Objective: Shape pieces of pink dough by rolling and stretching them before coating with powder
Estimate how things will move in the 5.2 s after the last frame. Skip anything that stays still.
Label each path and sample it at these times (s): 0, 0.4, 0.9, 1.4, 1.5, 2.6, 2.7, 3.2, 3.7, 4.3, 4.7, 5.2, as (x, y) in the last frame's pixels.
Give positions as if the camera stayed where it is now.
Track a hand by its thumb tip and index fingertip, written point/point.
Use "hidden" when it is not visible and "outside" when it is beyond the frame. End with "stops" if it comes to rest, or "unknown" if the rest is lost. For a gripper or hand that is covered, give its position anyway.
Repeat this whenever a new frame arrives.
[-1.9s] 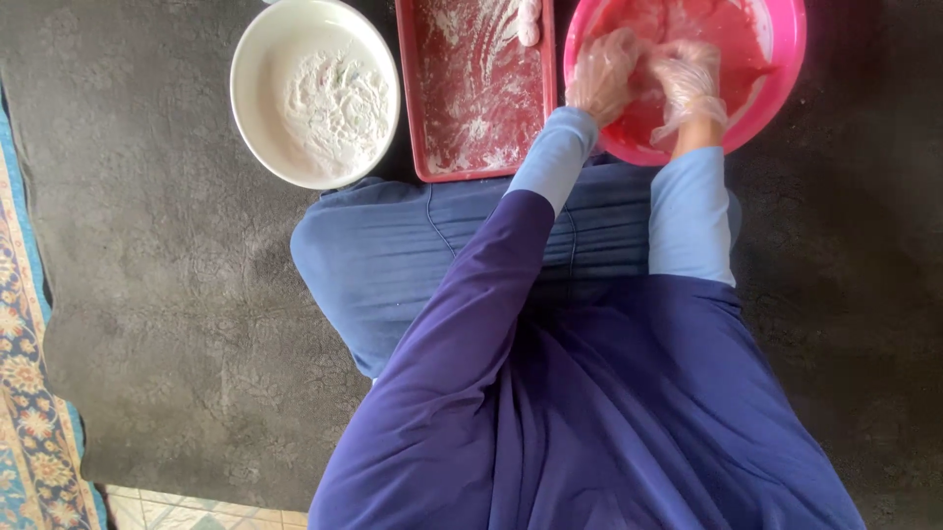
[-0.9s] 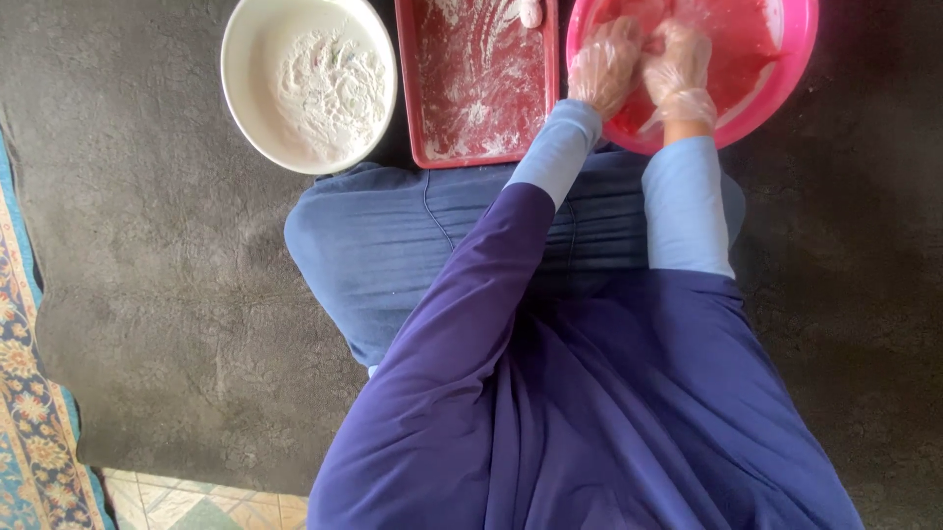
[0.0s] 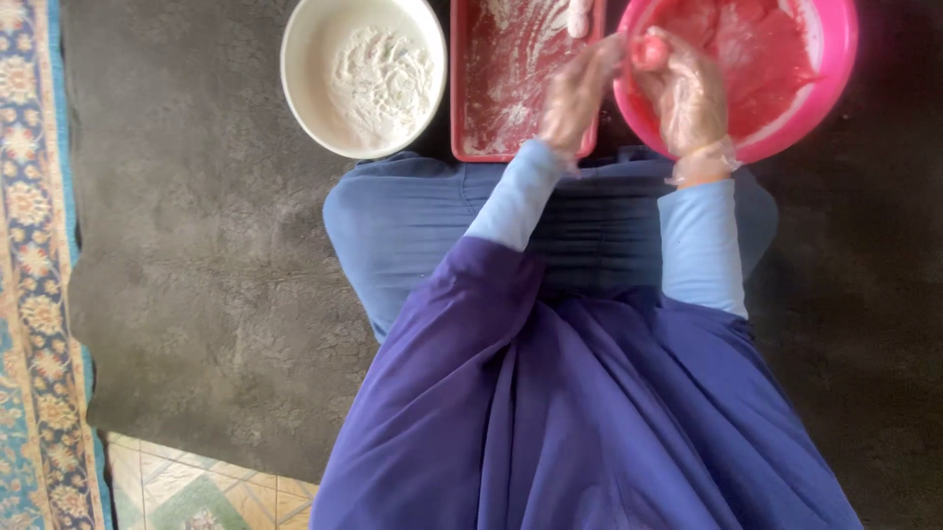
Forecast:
small piece of pink dough: (650, 52) (548, 105) (550, 117) (549, 117) (546, 118) (533, 123) (534, 122) (537, 112) (513, 112) (523, 122) (530, 120) (528, 112)
left hand: (617, 54)/(625, 37) (556, 113)/(565, 91) (554, 121)/(563, 111) (542, 116)/(551, 109) (540, 116)/(552, 107) (510, 121)/(517, 118) (507, 121)/(514, 117) (528, 122)/(528, 105) (514, 119)/(520, 105) (512, 123)/(513, 113) (499, 121)/(503, 118) (522, 122)/(524, 108)
right hand: (658, 53)/(650, 37) (548, 115)/(569, 70) (543, 133)/(545, 100) (546, 122)/(550, 98) (545, 126)/(550, 95) (549, 117)/(555, 104) (551, 114)/(557, 102) (551, 102)/(544, 97) (521, 123)/(533, 78) (527, 120)/(533, 101) (553, 115)/(556, 93) (538, 117)/(528, 101)

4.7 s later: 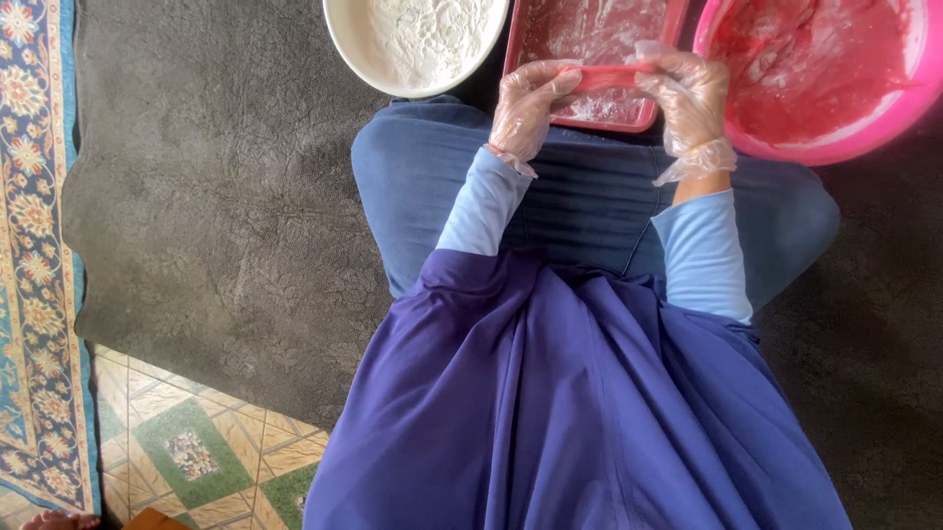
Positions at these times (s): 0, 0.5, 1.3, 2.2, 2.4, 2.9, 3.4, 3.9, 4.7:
small piece of pink dough: (607, 75) (606, 66) (586, 81) (604, 80) (607, 79) (615, 68) (596, 69) (595, 80) (606, 72)
left hand: (575, 71)/(578, 68) (598, 76)/(601, 61) (594, 87)/(596, 82) (571, 76)/(569, 74) (569, 73)/(569, 74) (597, 72)/(604, 57) (589, 69)/(597, 59) (596, 82)/(601, 72) (572, 73)/(572, 70)
right hand: (633, 74)/(643, 47) (615, 74)/(609, 53) (582, 93)/(584, 66) (629, 81)/(639, 61) (632, 79)/(643, 59) (625, 71)/(628, 51) (613, 78)/(628, 35) (596, 87)/(604, 67) (633, 68)/(642, 51)

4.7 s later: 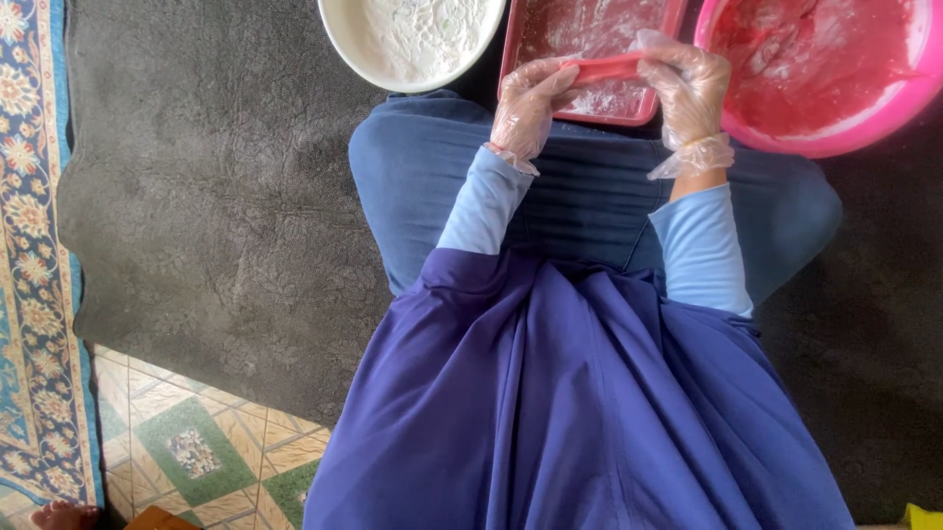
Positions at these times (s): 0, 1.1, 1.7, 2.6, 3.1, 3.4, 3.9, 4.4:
small piece of pink dough: (607, 68) (593, 77) (598, 73) (616, 66) (589, 57) (598, 76) (603, 72) (612, 68)
left hand: (573, 68)/(573, 66) (601, 82)/(608, 70) (586, 72)/(585, 73) (590, 74)/(594, 60) (595, 69)/(592, 52) (598, 81)/(606, 70) (588, 72)/(589, 66) (579, 69)/(579, 67)
right hand: (635, 63)/(644, 46) (583, 93)/(591, 61) (607, 75)/(615, 58) (632, 66)/(632, 47) (608, 88)/(620, 31) (588, 97)/(597, 54) (614, 74)/(621, 54) (641, 67)/(650, 47)

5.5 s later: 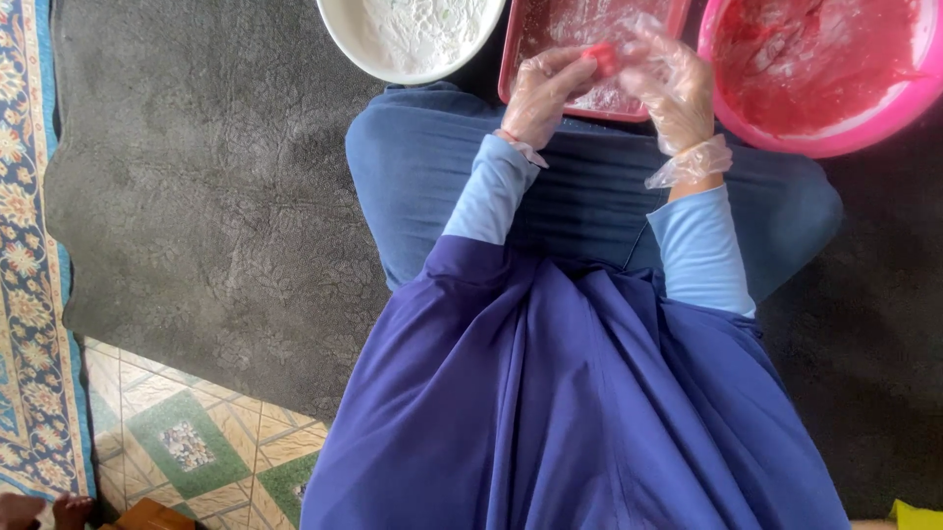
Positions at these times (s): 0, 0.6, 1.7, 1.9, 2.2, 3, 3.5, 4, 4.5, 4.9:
small piece of pink dough: (600, 59) (601, 67) (615, 61) (618, 59) (588, 53) (608, 70) (615, 65) (619, 59) (616, 46) (595, 58)
left hand: (595, 62)/(602, 54) (599, 71)/(603, 69) (578, 61)/(582, 54) (601, 69)/(603, 52) (595, 65)/(592, 48) (596, 69)/(595, 67) (586, 61)/(584, 61) (578, 57)/(578, 52) (601, 60)/(606, 33) (593, 58)/(602, 44)
right hand: (617, 72)/(636, 23) (602, 73)/(609, 58) (649, 60)/(657, 39) (636, 61)/(636, 43) (613, 84)/(603, 43) (612, 73)/(621, 53) (636, 65)/(644, 47) (655, 60)/(663, 42) (625, 66)/(629, 28) (594, 77)/(614, 22)

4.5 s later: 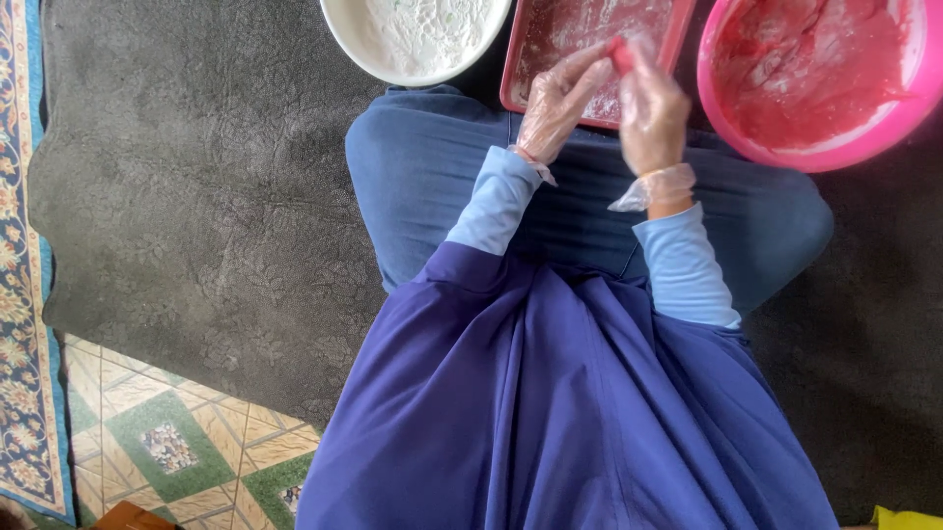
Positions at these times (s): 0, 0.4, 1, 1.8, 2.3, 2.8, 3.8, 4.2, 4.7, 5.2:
small piece of pink dough: (620, 56) (599, 67) (607, 72) (616, 74) (624, 70) (598, 56) (612, 79) (616, 78) (623, 73) (583, 60)
left hand: (605, 70)/(610, 43) (597, 68)/(605, 54) (597, 72)/(599, 59) (595, 75)/(595, 66) (587, 72)/(589, 61) (605, 72)/(601, 43) (602, 77)/(606, 75) (590, 76)/(593, 70) (592, 76)/(596, 63) (590, 69)/(589, 47)
right hand: (628, 77)/(633, 40) (598, 86)/(620, 33) (615, 73)/(623, 63) (642, 71)/(649, 56) (661, 66)/(669, 50) (607, 97)/(613, 38) (620, 82)/(631, 65) (634, 77)/(645, 61) (646, 71)/(652, 48) (604, 95)/(611, 41)

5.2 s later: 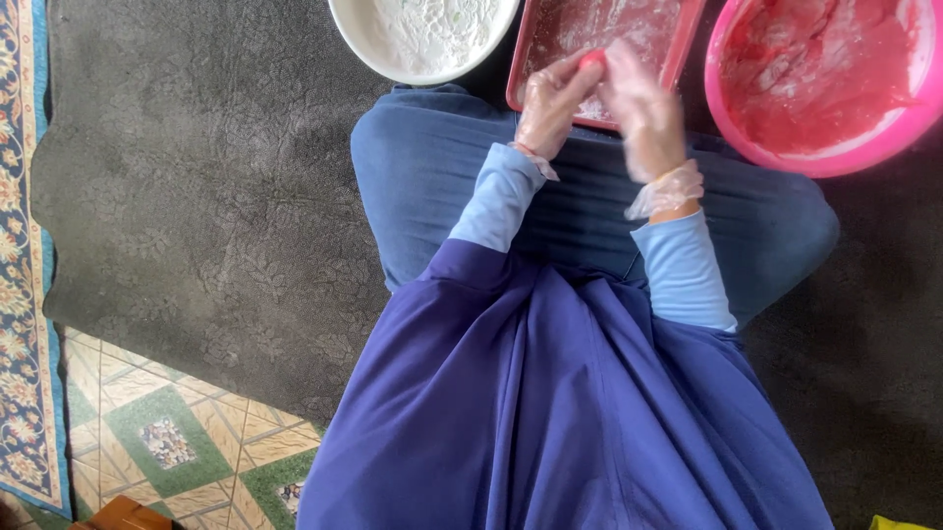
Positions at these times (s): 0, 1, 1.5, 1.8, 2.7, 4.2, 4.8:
small piece of pink dough: (592, 60) (618, 79) (624, 74) (627, 75) (594, 67) (627, 76) (640, 69)
left hand: (600, 70)/(598, 48) (604, 74)/(607, 68) (593, 70)/(593, 65) (589, 70)/(590, 66) (595, 69)/(597, 57) (595, 71)/(593, 68) (603, 75)/(606, 58)
right hand: (613, 96)/(622, 42) (629, 81)/(640, 64) (650, 75)/(658, 59) (663, 71)/(673, 53) (621, 79)/(615, 45) (656, 74)/(664, 61) (673, 68)/(674, 46)

